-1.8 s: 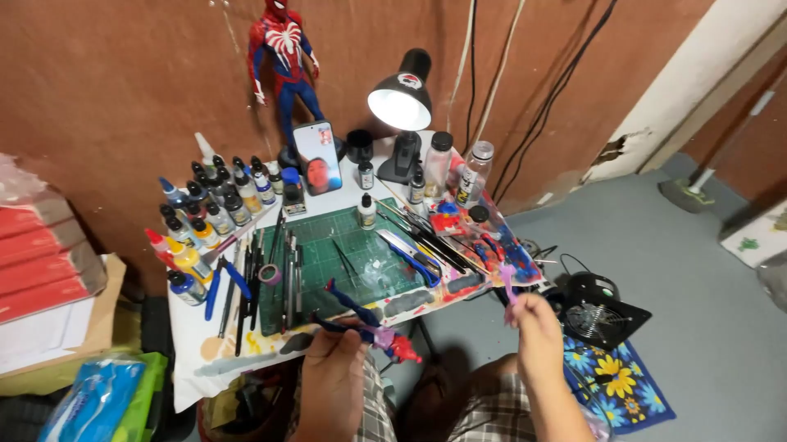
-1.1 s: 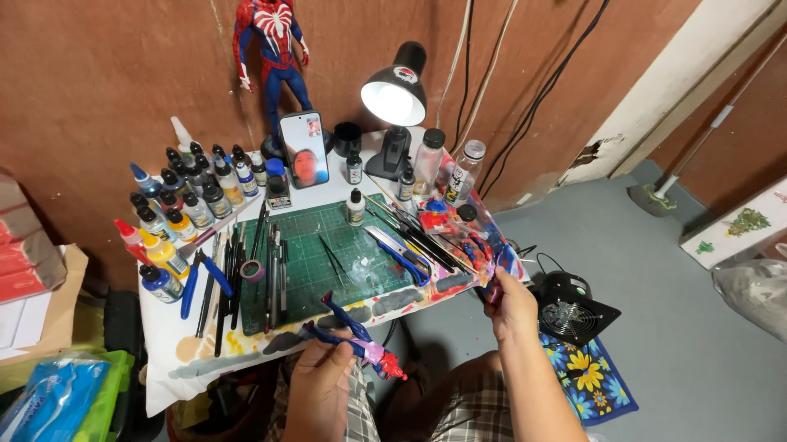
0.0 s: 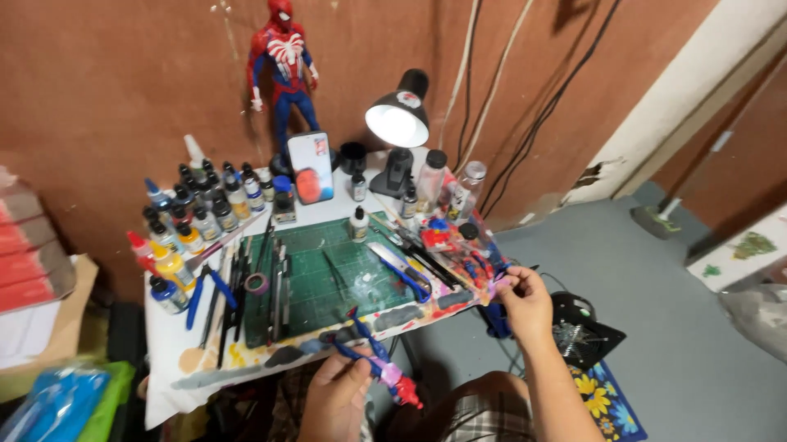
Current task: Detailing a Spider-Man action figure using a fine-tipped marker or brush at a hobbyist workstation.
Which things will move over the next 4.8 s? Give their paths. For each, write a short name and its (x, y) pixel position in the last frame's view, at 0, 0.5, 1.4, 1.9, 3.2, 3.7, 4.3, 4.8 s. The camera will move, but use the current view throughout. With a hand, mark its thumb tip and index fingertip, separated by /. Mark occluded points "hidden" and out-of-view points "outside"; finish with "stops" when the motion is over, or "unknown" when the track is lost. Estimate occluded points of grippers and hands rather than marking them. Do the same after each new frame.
small Spider-Man action figure: (385, 366) (394, 371) (401, 374) (398, 386) (390, 360) (401, 362) (400, 352) (401, 355)
pink masking tape piece: (391, 373) (401, 379) (402, 391) (398, 395) (393, 370) (406, 374) (408, 363) (410, 373)
left hand: (364, 361)/(366, 351) (381, 366)/(382, 355) (397, 377)/(397, 354) (398, 373)/(403, 360) (377, 354)/(377, 350) (392, 364)/(385, 351) (401, 361)/(389, 350) (404, 366)/(391, 359)
right hand: (501, 284)/(509, 272) (510, 290)/(516, 282) (406, 379)/(399, 356) (409, 378)/(404, 378) (487, 312)/(485, 317) (495, 286)/(495, 287) (449, 346)/(445, 349) (420, 372)/(418, 363)

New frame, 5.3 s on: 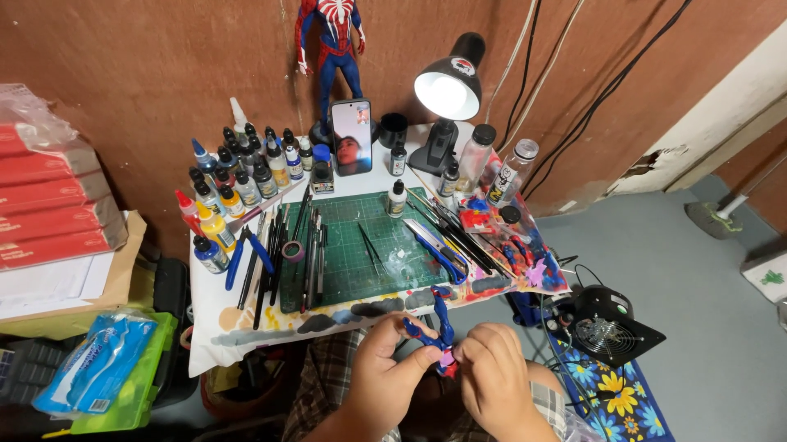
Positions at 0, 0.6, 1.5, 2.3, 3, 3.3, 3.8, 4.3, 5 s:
small Spider-Man action figure: (440, 343) (435, 343) (433, 343) (447, 348) (445, 345) (439, 336) (427, 320) (428, 318) (439, 331)
pink masking tape piece: (446, 357) (438, 354) (438, 356) (451, 359) (453, 360) (449, 357) (425, 371) (536, 278) hidden
left hand: (436, 348)/(426, 338) (422, 340)/(421, 331) (418, 339)/(421, 331) (432, 345)/(434, 335) (442, 353)/(435, 342) (438, 344)/(431, 337) (422, 327)/(410, 320) (408, 321)/(398, 315) (420, 336)/(405, 326)
right hand: (469, 352)/(461, 351) (488, 352)/(477, 359) (540, 281)/(538, 281) (472, 361)/(471, 351) (462, 363)/(464, 369) (451, 370)/(455, 373) (433, 385)/(437, 386) (544, 284)/(542, 298) (551, 305)/(545, 311)

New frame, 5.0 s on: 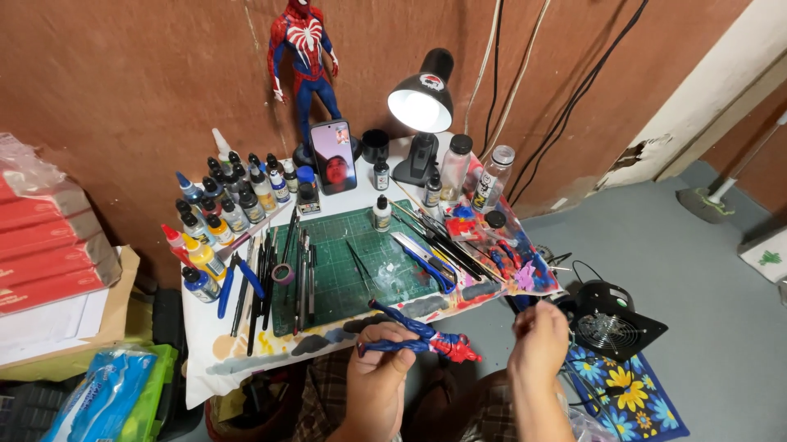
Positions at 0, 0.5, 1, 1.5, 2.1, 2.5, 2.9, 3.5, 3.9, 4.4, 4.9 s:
small Spider-Man action figure: (430, 343) (439, 348) (468, 378) (450, 374) (385, 341) (325, 321) (327, 329) (368, 335) (371, 341) stops
black tweezers: (358, 263) (358, 263) (358, 263) (358, 263) (358, 263) (346, 255) (363, 260) (402, 297) (409, 303) (410, 300) (414, 298)
left hand: (411, 349)/(397, 341) (427, 361)/(410, 357) (419, 375)/(435, 374) (446, 391)/(460, 393) (382, 355)/(400, 351) (323, 335)/(341, 324) (319, 337)/(342, 343) (369, 348)/(383, 348) (371, 353)/(384, 348) (371, 355)/(387, 347) (374, 355)/(390, 342)
right hand: (543, 307)/(538, 313) (466, 351)/(474, 329) (478, 366)/(480, 324) (466, 352)/(464, 321) (456, 320)/(453, 318) (346, 278)/(355, 255) (373, 268)/(359, 259) (415, 296)/(410, 289) (413, 308)/(411, 298) stops

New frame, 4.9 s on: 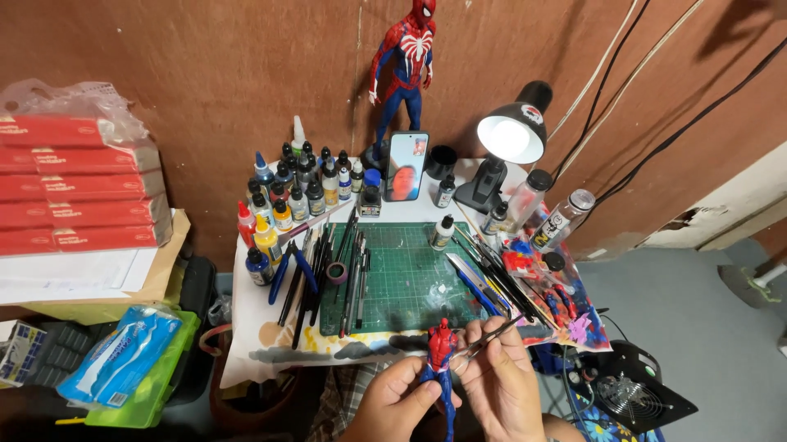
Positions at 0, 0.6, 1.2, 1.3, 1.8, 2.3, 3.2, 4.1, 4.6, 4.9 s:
left hand: (438, 384)/(453, 374) (434, 382)/(452, 371) (435, 382)/(450, 375) (436, 382)/(450, 374) (433, 381)/(448, 376) (434, 377)/(447, 371) (432, 377)/(443, 358) (430, 376)/(443, 366) (429, 371)/(451, 366) (429, 372)/(453, 363)
right hand: (492, 341)/(486, 332) (489, 341)/(484, 329) (488, 340)/(482, 331) (488, 341)/(483, 332) (486, 340)/(481, 331) (482, 341)/(478, 332) (481, 342)/(479, 332) (485, 343)/(484, 333) (486, 354)/(484, 345) (483, 355)/(484, 343)

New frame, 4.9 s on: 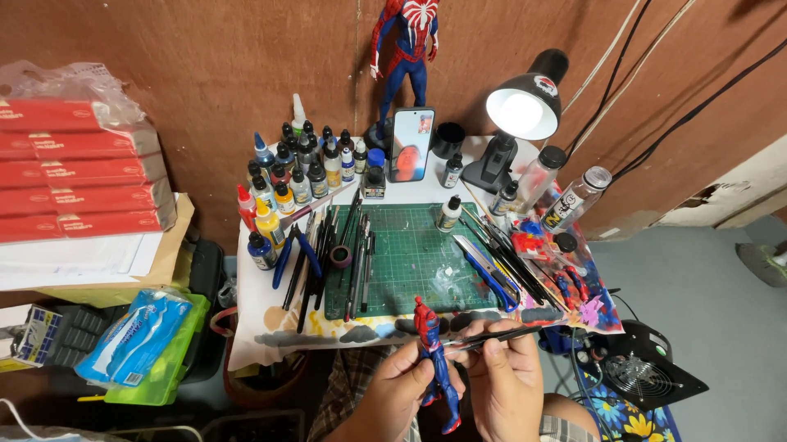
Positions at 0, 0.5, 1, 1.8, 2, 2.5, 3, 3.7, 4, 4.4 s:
black tweezers: (498, 336) (497, 336) (496, 335) (493, 333) (494, 333) (489, 357) (481, 362) (575, 320) (617, 317) (633, 322)
left hand: (434, 358)/(458, 349) (435, 358)/(458, 351) (435, 358)/(455, 359) (442, 363)/(458, 356) (442, 362)/(456, 353) (437, 361)/(446, 355) (440, 362)/(445, 361) (427, 357)/(437, 358) (434, 357)/(447, 358) (439, 361)/(449, 358)
right hand: (489, 342)/(491, 329) (488, 342)/(490, 331) (489, 340)/(489, 330) (488, 331)/(489, 329) (488, 332)/(489, 331) (464, 354)/(465, 344) (464, 360)/(458, 359) (553, 316)/(547, 323) (599, 312)/(592, 317) (610, 318)/(614, 327)

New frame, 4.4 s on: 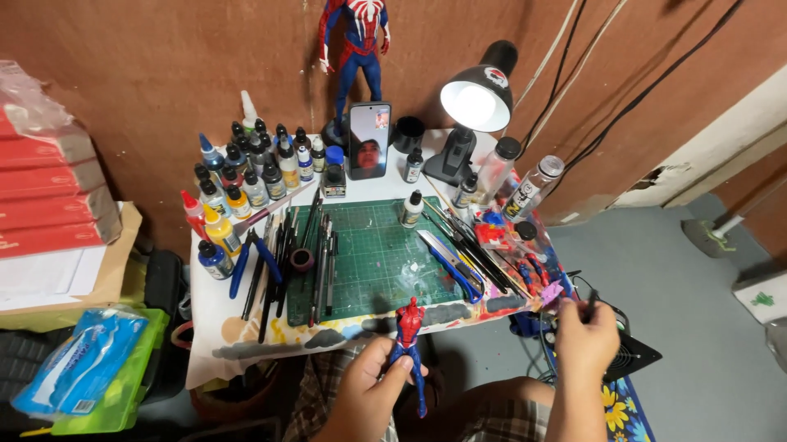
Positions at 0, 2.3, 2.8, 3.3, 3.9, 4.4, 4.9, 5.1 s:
small Spider-Man action figure: (406, 345) hidden hidden hidden (393, 335) (396, 341) (398, 348) (399, 354)
black tweezers: (590, 304) (487, 353) hidden hidden (465, 342) (461, 347) stops
right hand: (570, 302)/(574, 311) (503, 342)/(483, 344) (459, 307)/(455, 272) (516, 350)/(502, 331) (461, 343)/(454, 336) (453, 346)/(449, 339) (473, 349)/(458, 338) (473, 351)/(453, 340)

